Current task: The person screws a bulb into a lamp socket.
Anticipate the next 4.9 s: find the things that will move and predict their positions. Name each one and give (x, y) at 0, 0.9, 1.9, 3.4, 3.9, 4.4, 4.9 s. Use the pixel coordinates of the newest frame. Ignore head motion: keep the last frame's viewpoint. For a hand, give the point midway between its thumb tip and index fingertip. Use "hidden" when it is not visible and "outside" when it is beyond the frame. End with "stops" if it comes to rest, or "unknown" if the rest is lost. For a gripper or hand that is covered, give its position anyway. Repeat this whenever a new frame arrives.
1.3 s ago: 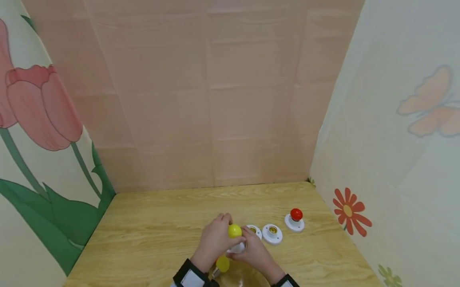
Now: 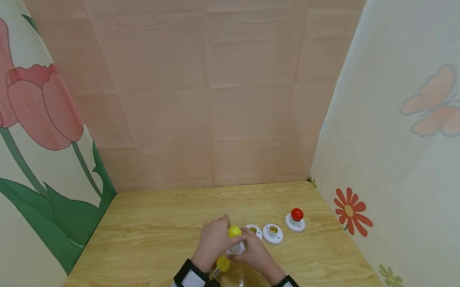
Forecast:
yellow light bulb: (234, 232) (234, 234) (235, 232) (234, 234) (236, 235) (244, 234) (312, 212)
white lamp socket: (236, 248) (236, 248) (238, 248) (235, 248) (235, 246) (242, 243) (306, 216)
left hand: (249, 233) (250, 232) (251, 236) (248, 227) (206, 215) (200, 239) (202, 237)
right hand: (239, 245) (241, 244) (241, 242) (241, 245) (243, 244) (253, 241) (318, 214)

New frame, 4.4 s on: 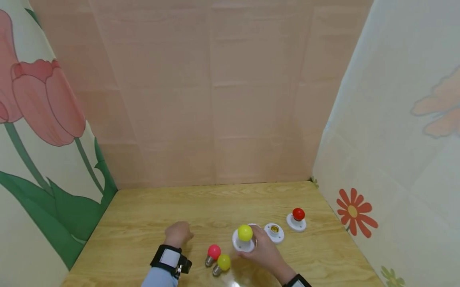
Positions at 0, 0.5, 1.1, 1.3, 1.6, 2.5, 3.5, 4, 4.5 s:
yellow light bulb: (245, 233) (314, 212) (327, 227) stops
white lamp socket: (243, 242) (307, 216) (322, 234) stops
right hand: (253, 240) (319, 215) (333, 234) (330, 235) (334, 228) (279, 237) (281, 228) stops

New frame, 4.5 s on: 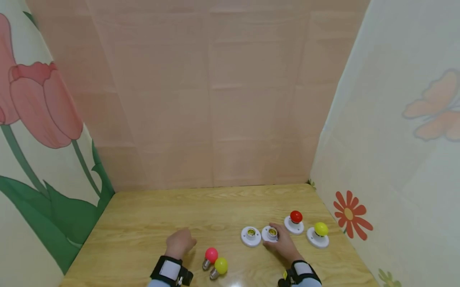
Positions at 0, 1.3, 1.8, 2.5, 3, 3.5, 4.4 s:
white lamp socket: (270, 234) (263, 220) (238, 222) (234, 235) (232, 234) (232, 235) (234, 240)
pink light bulb: (211, 256) (211, 256) (211, 256) (211, 256) (213, 255) (209, 225) (231, 228)
left hand: (203, 244) (204, 241) (203, 241) (219, 240) (225, 252) (225, 225) (246, 228)
right hand: (278, 233) (271, 219) (245, 222) (241, 235) (239, 234) stops

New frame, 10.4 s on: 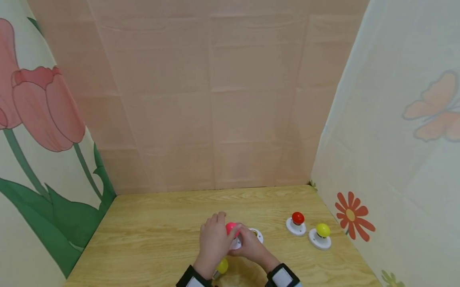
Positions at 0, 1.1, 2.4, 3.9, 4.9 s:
left hand: (245, 223) (245, 231) stops

